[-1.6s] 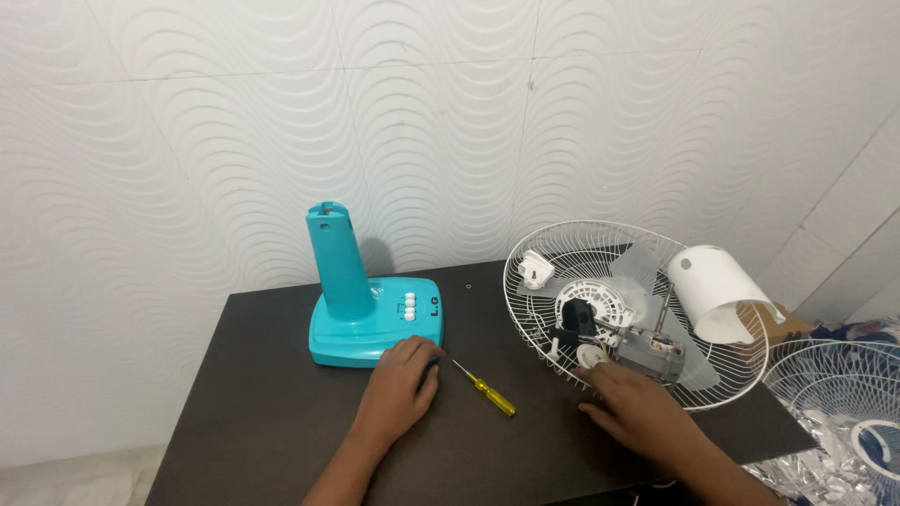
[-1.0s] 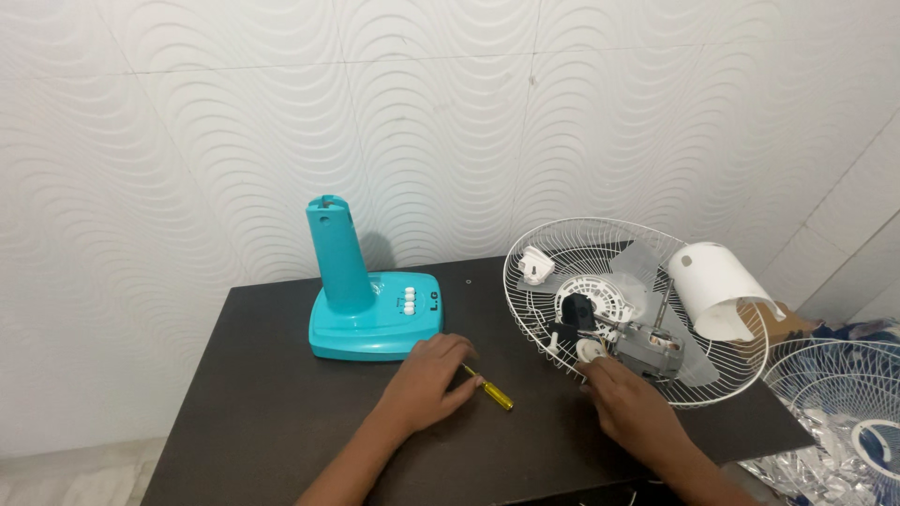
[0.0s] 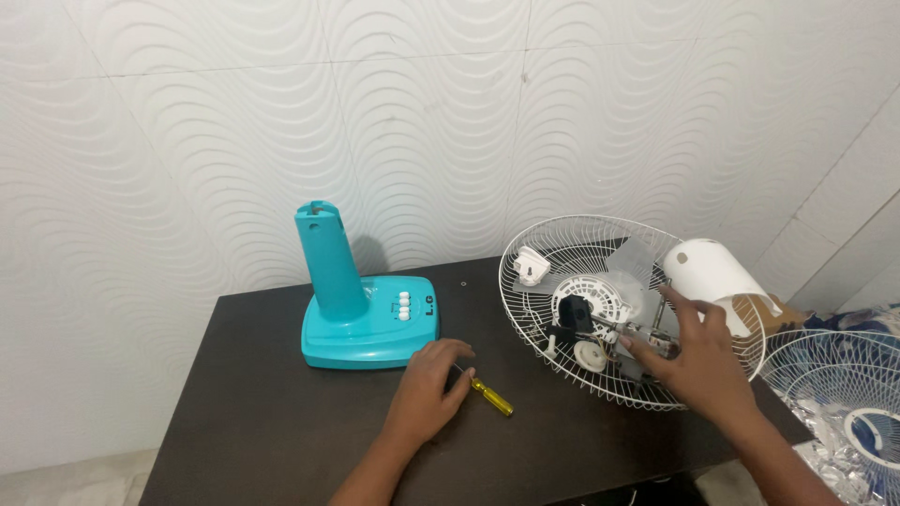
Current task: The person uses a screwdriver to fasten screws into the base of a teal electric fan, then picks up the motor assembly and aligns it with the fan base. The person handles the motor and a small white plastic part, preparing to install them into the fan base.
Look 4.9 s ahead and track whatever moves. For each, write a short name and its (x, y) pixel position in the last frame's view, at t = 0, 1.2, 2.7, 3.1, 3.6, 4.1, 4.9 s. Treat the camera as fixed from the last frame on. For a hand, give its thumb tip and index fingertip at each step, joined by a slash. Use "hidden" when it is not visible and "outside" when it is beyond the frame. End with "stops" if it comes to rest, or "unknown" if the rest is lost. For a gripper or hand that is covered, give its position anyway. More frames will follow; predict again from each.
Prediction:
grey metal fan motor: (645, 349) (661, 313) (380, 387) (372, 380) (354, 389) (353, 387) (361, 389)
white plastic pin with black plate: (555, 335) (555, 335) (555, 335) (552, 331) (550, 320) (548, 308) (482, 355)
left hand: (471, 372)/(469, 356) (463, 367)/(462, 351) (380, 417)/(313, 359) (372, 413)/(274, 362) (373, 415)/(282, 365) (376, 417)/(289, 367) (378, 431)/(346, 358)
right hand: (624, 342)/(666, 291) (670, 295)/(706, 261) (496, 370)/(490, 351) (556, 337)/(558, 322) (562, 328)/(558, 328) (553, 292)/(553, 284) (484, 352)/(478, 341)

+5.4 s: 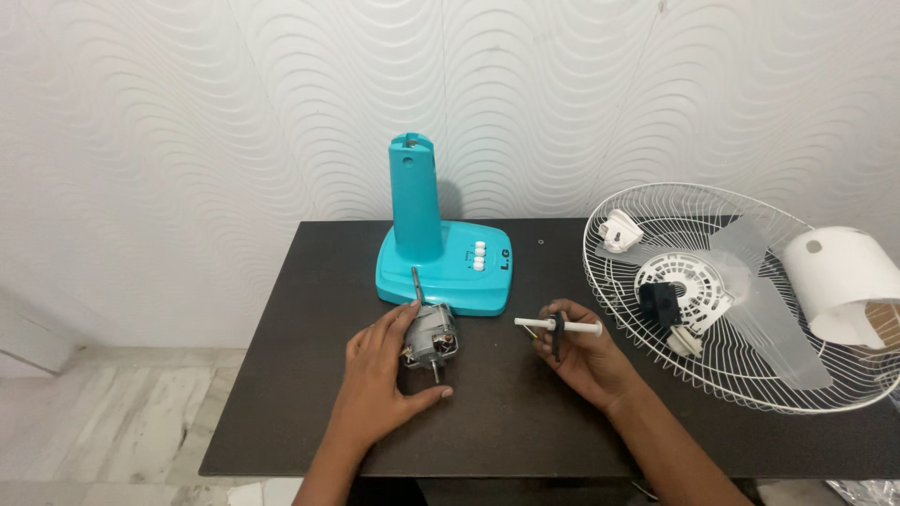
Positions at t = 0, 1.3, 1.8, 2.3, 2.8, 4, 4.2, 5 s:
grey metal fan motor: (429, 335) (442, 355) (434, 343) (410, 334) (397, 335) (450, 362) (445, 359) (438, 352)
white plastic pin with black plate: (558, 326) (544, 331) (547, 327) (547, 325) (544, 326) (544, 328) (543, 328) (536, 333)
left hand: (448, 397)/(413, 307) (457, 387)/(442, 314) (445, 374)/(425, 310) (370, 327)/(423, 318) (349, 324)/(426, 315) (488, 397)/(442, 323) (486, 393)/(431, 320) (475, 386)/(418, 316)
right hand: (557, 325)/(552, 315) (546, 328)/(538, 323) (550, 325)/(542, 320) (550, 324)/(544, 317) (550, 324)/(541, 318) (549, 327)/(541, 321) stops

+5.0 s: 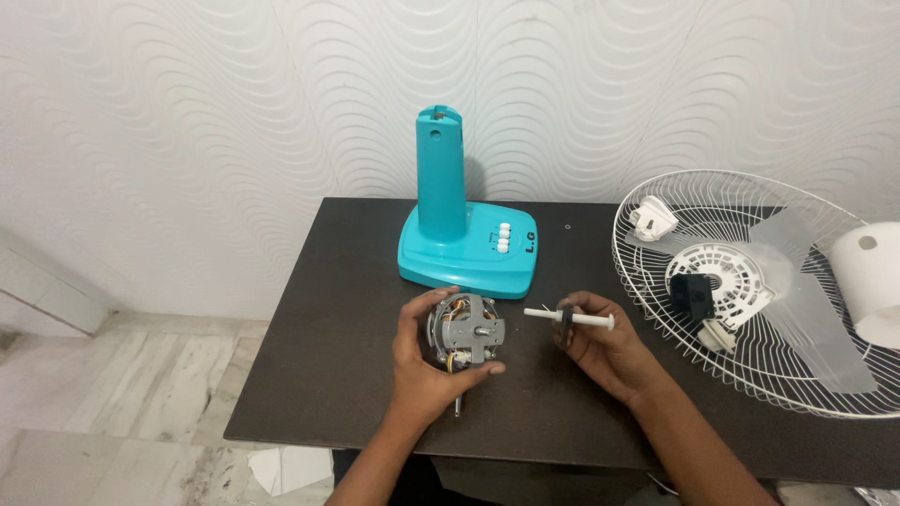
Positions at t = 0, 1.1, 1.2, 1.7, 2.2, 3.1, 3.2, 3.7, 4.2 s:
grey metal fan motor: (467, 333) (458, 324) (458, 324) (467, 326) (462, 327) (473, 333) (465, 329) (453, 324) (445, 319)
white plastic pin with black plate: (567, 319) (554, 330) (554, 330) (553, 330) (583, 301) (581, 308) (575, 310) (553, 319) (558, 316)
left hand: (502, 369)/(447, 295) (490, 358)/(456, 294) (488, 358)/(456, 293) (490, 358)/(468, 291) (488, 359)/(462, 293) (498, 369)/(467, 289) (488, 362)/(452, 284) (475, 353)/(438, 280) (470, 343)/(425, 274)
right hand: (572, 318)/(566, 310) (565, 324)/(556, 311) (568, 326)/(556, 312) (562, 323)/(555, 315) (596, 291)/(590, 285) (590, 301)/(583, 295) (584, 303)/(578, 294) (564, 308)/(555, 298) (568, 306)/(561, 298)

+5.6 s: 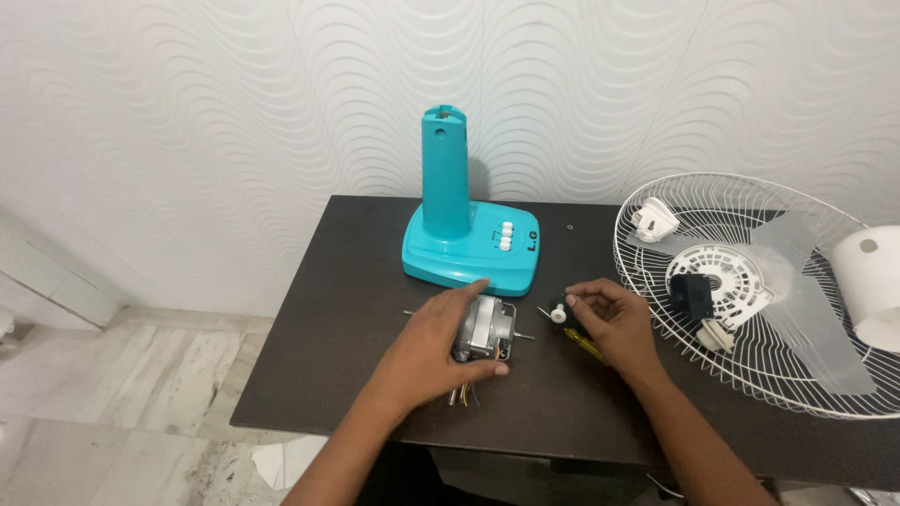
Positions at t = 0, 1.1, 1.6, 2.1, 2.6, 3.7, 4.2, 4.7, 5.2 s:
grey metal fan motor: (482, 329) (479, 333) (478, 332) (472, 334) (463, 333) (461, 325) (464, 324) (462, 328) (454, 330)
white plastic pin with black plate: (562, 312) (557, 309) (559, 301) (554, 306) (553, 308) (520, 333) (531, 311) (537, 296) (535, 292)
left hand: (502, 374)/(483, 279) (497, 375)/(492, 297) (499, 375)/(491, 297) (496, 372)/(481, 296) (486, 347)/(467, 295) (483, 328)/(464, 287) (486, 336)/(464, 288) (486, 345)/(468, 292) (444, 343)/(449, 288)
right hand: (570, 301)/(568, 293) (573, 305)/(576, 301) (568, 310)/(570, 285) (570, 310)/(564, 295) (567, 313)/(563, 300) (536, 326)/(526, 317) (540, 311)/(534, 307) (552, 294)/(542, 285) (545, 293)/(537, 289)

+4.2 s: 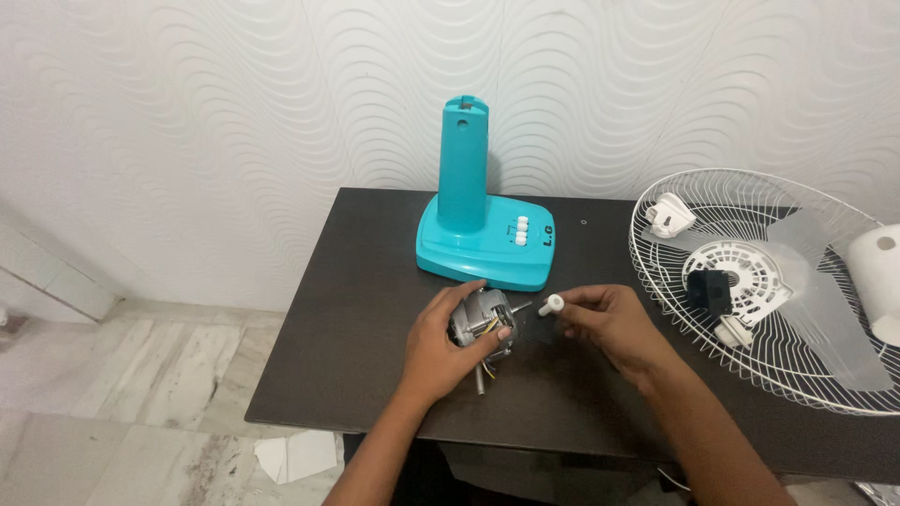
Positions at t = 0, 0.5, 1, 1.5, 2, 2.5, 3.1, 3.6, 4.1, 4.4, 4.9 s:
grey metal fan motor: (482, 322) (480, 326) (474, 328) (490, 344) (490, 354) (494, 355) (501, 351) (501, 351) (493, 331) (485, 322) (486, 322)
white plastic pin with black plate: (546, 309) (554, 293) (556, 289) (548, 297) (570, 314) (542, 329) (544, 322) (546, 332) (606, 276) (607, 282) (597, 281)
left hand: (506, 334)/(481, 285) (505, 343)/(485, 290) (466, 341)/(467, 285) (509, 377)/(483, 312) (504, 394)/(462, 334) (512, 392)/(471, 339) (519, 387)/(491, 327) (521, 388)/(492, 327) (513, 362)/(479, 309) (506, 348)/(467, 300) (506, 349)/(473, 298)
right hand: (556, 309)/(549, 305) (568, 292)/(558, 283) (563, 291)/(553, 287) (560, 296)/(547, 295) (580, 305)/(564, 300) (548, 324)/(535, 316) (547, 320)/(536, 317) (546, 332)/(530, 318) (618, 270)/(611, 258) (609, 283)/(612, 274) (603, 277)/(619, 276)

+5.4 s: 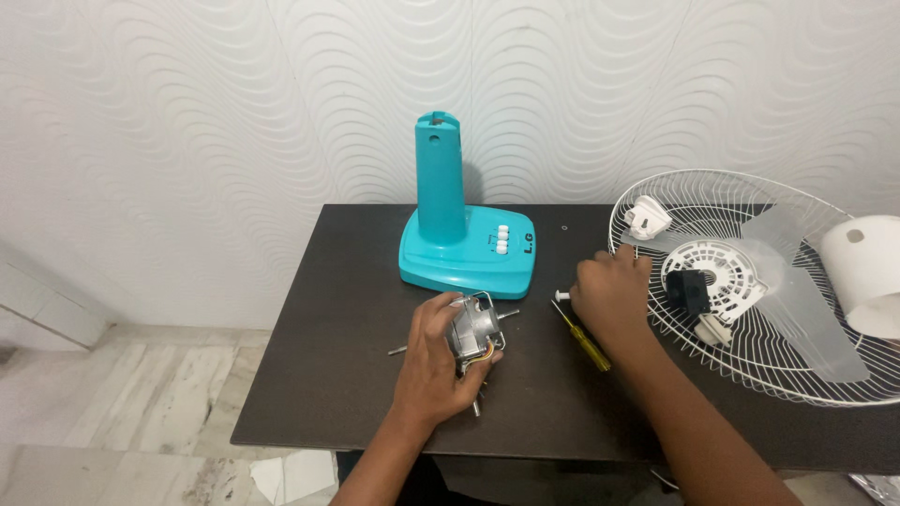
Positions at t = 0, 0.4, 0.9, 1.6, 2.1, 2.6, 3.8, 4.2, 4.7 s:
grey metal fan motor: (472, 327) (477, 334) (472, 330) (476, 329) (464, 332) (446, 330) (449, 335) (444, 334) (438, 335)
black plastic gearbox housing: (686, 291) (686, 291) (686, 291) (686, 289) (641, 246) (560, 287) (481, 316) (470, 315) (450, 304)
left hand: (498, 355)/(459, 304) (502, 359)/(463, 299) (501, 354)/(453, 289) (501, 355)/(465, 294) (489, 361)/(457, 301) (474, 363)/(442, 295) (485, 366)/(447, 298) (470, 364)/(441, 294) (442, 360)/(437, 292)
right hand: (581, 288)/(589, 284) (581, 281)/(586, 275) (578, 282)/(580, 272) (680, 321)/(690, 268) (634, 282)/(659, 227) (537, 308)/(561, 264) (511, 335)/(498, 304) (499, 345)/(493, 282) (483, 343)/(483, 273)

